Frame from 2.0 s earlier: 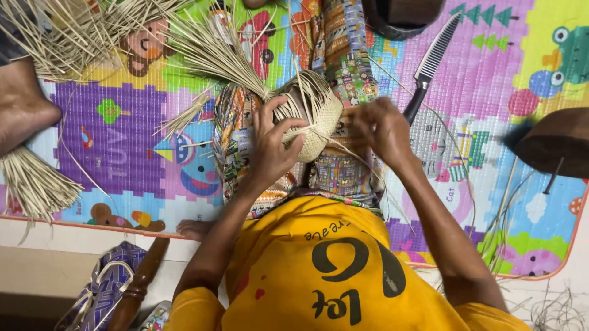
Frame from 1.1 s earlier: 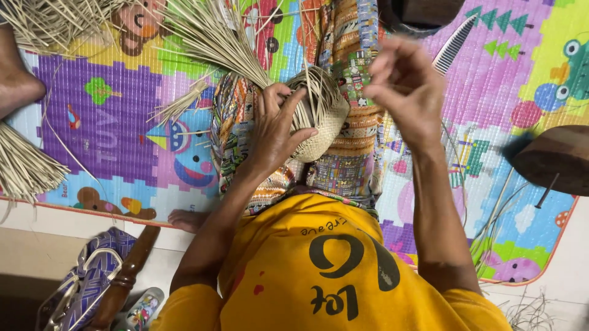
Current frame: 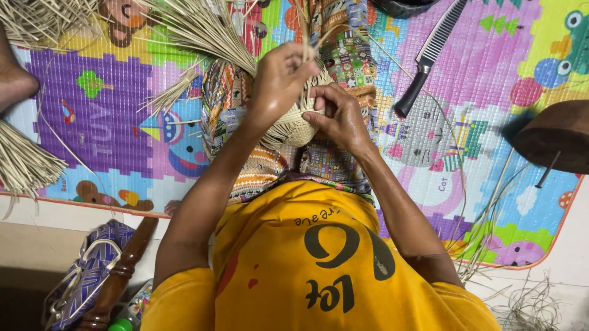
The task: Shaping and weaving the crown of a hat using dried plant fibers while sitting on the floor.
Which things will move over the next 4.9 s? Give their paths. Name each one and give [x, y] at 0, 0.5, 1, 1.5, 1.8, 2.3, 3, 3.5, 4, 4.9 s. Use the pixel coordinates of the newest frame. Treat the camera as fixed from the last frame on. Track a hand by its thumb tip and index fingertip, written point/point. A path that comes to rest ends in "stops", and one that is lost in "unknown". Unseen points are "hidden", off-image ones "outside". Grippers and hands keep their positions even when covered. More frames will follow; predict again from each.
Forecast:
partly woven straw hat crown on a wooden mold: [296, 106] [297, 98] [293, 95] [289, 97] [291, 99] [291, 100] [293, 98] [298, 99] [297, 98] [287, 85]
left hand: [314, 65]/[312, 57] [405, 198]/[462, 210] [293, 110]/[289, 106] [295, 108]/[293, 107] [297, 109]/[293, 109] [298, 113]/[292, 108] [299, 112]/[296, 109] [304, 106]/[299, 106] outside [290, 120]/[297, 110]
right hand: [306, 117]/[307, 96] [311, 112]/[309, 101] [304, 116]/[304, 114] [300, 116]/[300, 117] [306, 117]/[299, 115] [303, 127]/[300, 106] [310, 128]/[311, 117] [327, 186]/[324, 181] [435, 205]/[432, 193] [311, 97]/[315, 97]

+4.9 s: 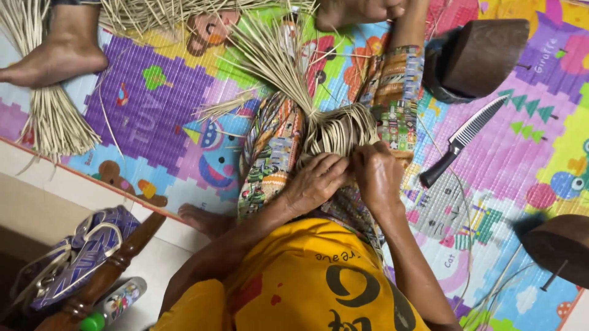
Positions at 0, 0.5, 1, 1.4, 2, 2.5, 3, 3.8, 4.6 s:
partly woven straw hat crown on a wooden mold: [339, 140] [334, 139] [339, 139] [335, 143] [336, 146] [342, 149] stops
left hand: [342, 172]/[349, 165] [339, 171]/[346, 164] [346, 160]/[349, 157] [353, 153]/[349, 160] [357, 162]/[350, 165] [294, 170]/[310, 176] [340, 153]/[339, 157] [316, 165]/[309, 167] [300, 159]/[299, 157]
right hand: [355, 155]/[359, 156] [353, 160]/[350, 156] [353, 154]/[353, 152] [346, 152]/[349, 151] [419, 91]/[411, 89] [364, 166]/[361, 159] [360, 159]/[359, 153] [444, 69]/[449, 72] [308, 161]/[314, 162]

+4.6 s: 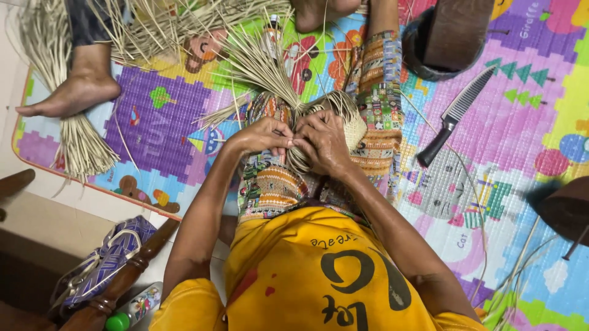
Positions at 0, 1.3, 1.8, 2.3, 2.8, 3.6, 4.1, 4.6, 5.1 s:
left hand: [290, 143]/[290, 143] [243, 149]/[242, 146] [327, 135]/[329, 133] [326, 132]/[325, 132] [330, 127]/[330, 113] [359, 100]/[359, 102] [327, 123]/[332, 117] [327, 130]/[324, 126] [330, 123]/[324, 124]
right hand: [293, 139]/[299, 141] [292, 143]/[298, 145] [368, 130]/[373, 125] [332, 140]/[335, 132] [350, 129]/[359, 104] [337, 141]/[343, 130] [332, 128]/[334, 123] [332, 125]/[334, 121] [334, 133]/[336, 130]

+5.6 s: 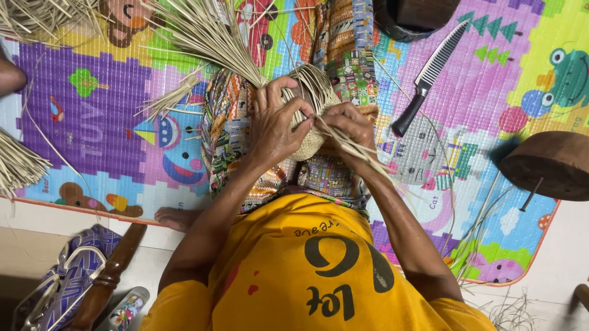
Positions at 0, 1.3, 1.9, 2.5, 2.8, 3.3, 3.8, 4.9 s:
left hand: [309, 118]/[304, 118] [308, 119]/[307, 110] [310, 79]/[307, 84] [316, 141]/[321, 133] [316, 140]/[316, 137] [317, 145]/[322, 135] [316, 146]/[315, 143] [316, 144]/[319, 140]
right hand: [319, 124]/[318, 123] [318, 114]/[321, 113] [347, 196]/[346, 197] [345, 141]/[344, 133] [317, 121]/[315, 115] [327, 118]/[326, 115] [317, 118]/[320, 116] [321, 115]/[323, 114]

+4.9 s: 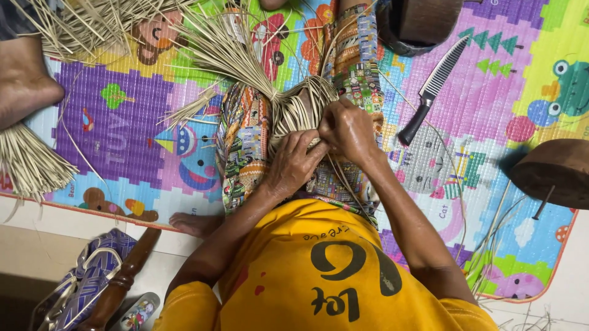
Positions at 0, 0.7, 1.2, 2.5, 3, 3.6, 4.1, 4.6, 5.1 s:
left hand: [321, 146]/[324, 142] [327, 120]/[321, 123] [323, 130]/[319, 131] [282, 125]/[279, 134] [251, 139]/[252, 142] [245, 138]/[249, 140] [251, 136]/[253, 137] [183, 74]/[181, 77] [209, 162]/[211, 160]
right hand: [327, 121]/[329, 120] [329, 125]/[327, 122] [325, 117]/[321, 118] [323, 127]/[320, 120] [318, 123]/[321, 119] [327, 129]/[322, 130] [272, 136]/[269, 136] [268, 141]/[270, 139] [267, 136]/[268, 140]

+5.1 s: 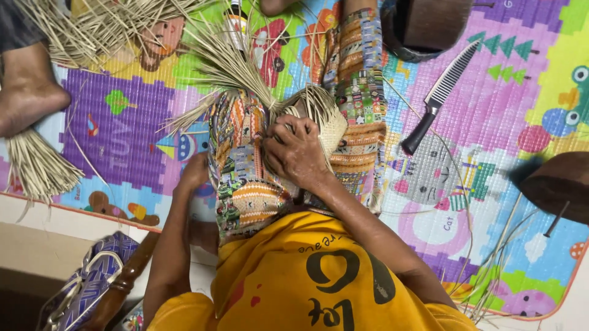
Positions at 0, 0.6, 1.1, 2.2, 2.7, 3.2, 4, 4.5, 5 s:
partly woven straw hat crown on a wooden mold: [308, 129] [303, 129] [306, 127] [296, 130] [297, 128] stops
left hand: [214, 165]/[215, 163] [236, 126]/[238, 123] [314, 95]/[307, 98] [306, 66]/[288, 31] [281, 94]/[269, 73] [298, 132]/[304, 127] [303, 131]/[301, 131] stops
right hand: [267, 146]/[268, 150] [334, 126]/[334, 120] [321, 164]/[337, 138] [308, 143]/[313, 111] [308, 142]/[308, 121] [310, 132]/[311, 126] [319, 129]/[318, 126] [313, 147]/[309, 143] [315, 142]/[313, 133]

